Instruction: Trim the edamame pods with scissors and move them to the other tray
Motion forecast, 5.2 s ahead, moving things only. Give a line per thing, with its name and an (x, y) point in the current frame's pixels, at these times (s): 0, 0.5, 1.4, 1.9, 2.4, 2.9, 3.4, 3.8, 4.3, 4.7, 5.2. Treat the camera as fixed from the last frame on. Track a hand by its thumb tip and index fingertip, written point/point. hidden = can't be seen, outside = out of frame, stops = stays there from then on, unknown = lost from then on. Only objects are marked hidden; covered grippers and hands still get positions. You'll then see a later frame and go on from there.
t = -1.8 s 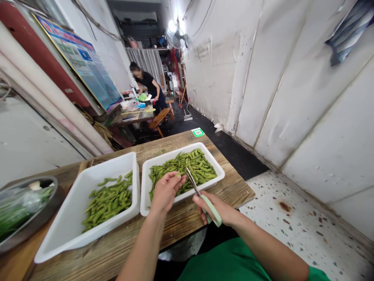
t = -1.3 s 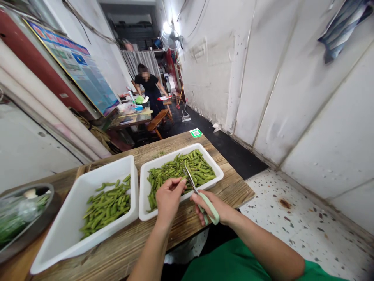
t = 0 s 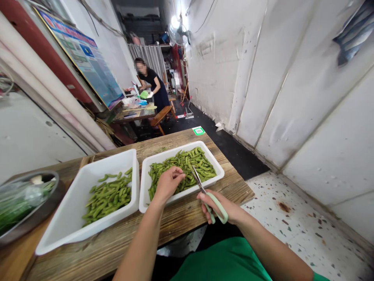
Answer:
scissors with pale green handles: (206, 194) (201, 196) (202, 196) (201, 197) (205, 192) (204, 196) (202, 198) (200, 194) (201, 194) (201, 192) (192, 197)
left hand: (186, 175)/(185, 174) (185, 177)/(183, 177) (182, 175)/(179, 168) (182, 179)/(183, 177) (148, 180)/(146, 176) (174, 182)/(174, 182) (177, 178)/(173, 181) (178, 177)/(183, 172) (181, 180)/(186, 176) (176, 175)/(179, 170) (169, 173)/(169, 172)
right hand: (200, 195)/(199, 202) (192, 199)/(198, 206) (194, 199)/(194, 202) (192, 200)/(195, 205) (197, 194)/(200, 200) (197, 198)/(196, 202) (195, 201)/(196, 206) (192, 197)/(197, 202) (190, 199)/(199, 202) (192, 197)/(199, 201) (184, 198)/(186, 206)

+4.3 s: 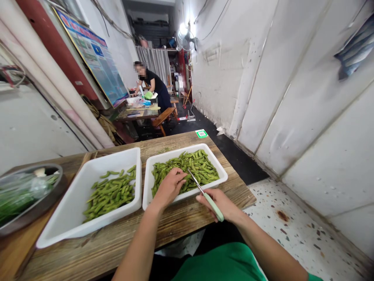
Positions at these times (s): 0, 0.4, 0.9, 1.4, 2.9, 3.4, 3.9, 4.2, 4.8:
scissors with pale green handles: (205, 195) (205, 193) (197, 198) (198, 196) (208, 197) (203, 198) (196, 197) (194, 198) (200, 198)
green edamame pod: (184, 176) (179, 172) (173, 175) (174, 179) hidden hidden hidden hidden hidden
left hand: (185, 180)/(190, 177) (181, 175)/(183, 170) (175, 172)/(173, 172) (178, 174)/(176, 175) (164, 183)/(169, 184) (177, 176)/(177, 174) (181, 181)/(180, 181) (177, 179)/(176, 176) (180, 177)/(178, 174)
right hand: (195, 199)/(203, 203) (197, 197)/(203, 202) (189, 197)/(190, 207) (189, 194)/(191, 204) (202, 196)/(203, 206) (194, 198)/(199, 207) (185, 199)/(191, 205) (185, 200)/(192, 206) (190, 199)/(195, 206)

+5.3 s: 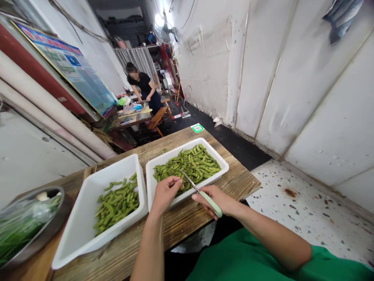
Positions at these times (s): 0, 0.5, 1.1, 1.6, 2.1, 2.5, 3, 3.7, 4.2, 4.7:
green edamame pod: hidden hidden hidden (173, 172) (184, 178) (185, 179) (181, 176) (182, 178) (184, 180) hidden
left hand: (184, 181)/(183, 184) (133, 187)/(122, 184) (167, 181)/(167, 181) (176, 174)/(176, 171) (186, 177)/(187, 177) (187, 178)/(188, 180) (184, 177)/(183, 174) (184, 175)/(182, 174) (187, 178)/(186, 179) (136, 181)/(130, 178)
right hand: (190, 199)/(200, 203) (202, 185)/(198, 197) (201, 189)/(196, 199) (197, 195)/(200, 202) (195, 191)/(202, 199) (193, 194)/(200, 200) (196, 193)/(200, 200) (193, 196)/(201, 200) (193, 197)/(201, 202) (203, 182)/(198, 198)

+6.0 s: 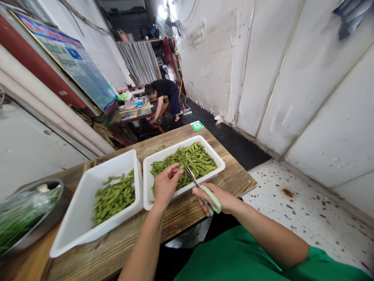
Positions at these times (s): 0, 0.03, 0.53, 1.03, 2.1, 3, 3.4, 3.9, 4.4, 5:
green edamame pod: (181, 168) (181, 169) (181, 173) (174, 169) (141, 171) hidden hidden hidden hidden hidden
left hand: (182, 170)/(180, 166) (183, 171)/(182, 167) (184, 171)/(183, 172) (176, 168)/(171, 167) (136, 173)/(134, 169) (182, 174)/(185, 176) (185, 176)/(187, 175) (179, 170)/(176, 169) (184, 170)/(183, 173) (128, 181)/(122, 177)
right hand: (192, 189)/(195, 195) (192, 189)/(196, 195) (189, 190)/(198, 198) (190, 189)/(192, 196) (198, 184)/(195, 195) (194, 192)/(201, 199) (193, 194)/(203, 198) (195, 184)/(193, 194) stops

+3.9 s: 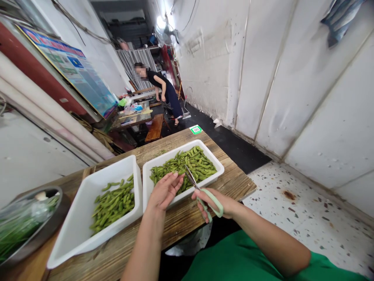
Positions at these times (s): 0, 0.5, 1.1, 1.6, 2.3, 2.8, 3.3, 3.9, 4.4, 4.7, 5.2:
left hand: (179, 175)/(176, 174) (184, 175)/(183, 178) (129, 187)/(122, 183) (171, 167)/(172, 166) (183, 176)/(185, 178) (175, 173)/(171, 175) (179, 175)/(175, 176) (124, 188)/(117, 179) (167, 181)/(169, 182) (170, 173)/(174, 172) (170, 176)/(171, 174)
right hand: (195, 189)/(193, 199) (193, 193)/(195, 202) (196, 190)/(195, 199) (194, 193)/(197, 202) (192, 198)/(200, 201) (195, 195)/(200, 200) (190, 192)/(194, 200) (197, 189)/(197, 199) (194, 197)/(197, 205) (195, 196)/(197, 203) (195, 198)/(201, 205)

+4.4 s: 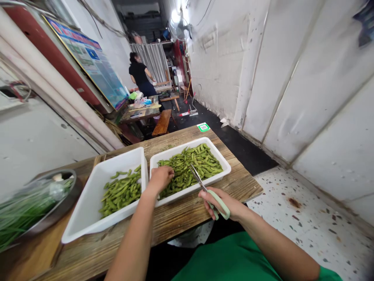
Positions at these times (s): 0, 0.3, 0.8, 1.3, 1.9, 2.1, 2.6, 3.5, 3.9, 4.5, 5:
left hand: (172, 175)/(174, 176) (176, 167)/(180, 167) (175, 170)/(177, 168) (184, 171)/(183, 173) (189, 175)/(188, 177) (190, 173)/(189, 172) (189, 174)/(189, 173) (189, 174)/(191, 176) (179, 173)/(180, 177) (170, 175)/(174, 174) (189, 173)/(190, 180)
right hand: (200, 193)/(202, 201) (201, 192)/(202, 199) (201, 194)/(205, 201) (197, 187)/(197, 194) (196, 189)/(197, 198) (195, 188)/(198, 197) (198, 184)/(196, 195) (196, 192)/(203, 199) (194, 194)/(203, 203) (198, 192)/(196, 198) (195, 193)/(203, 199)

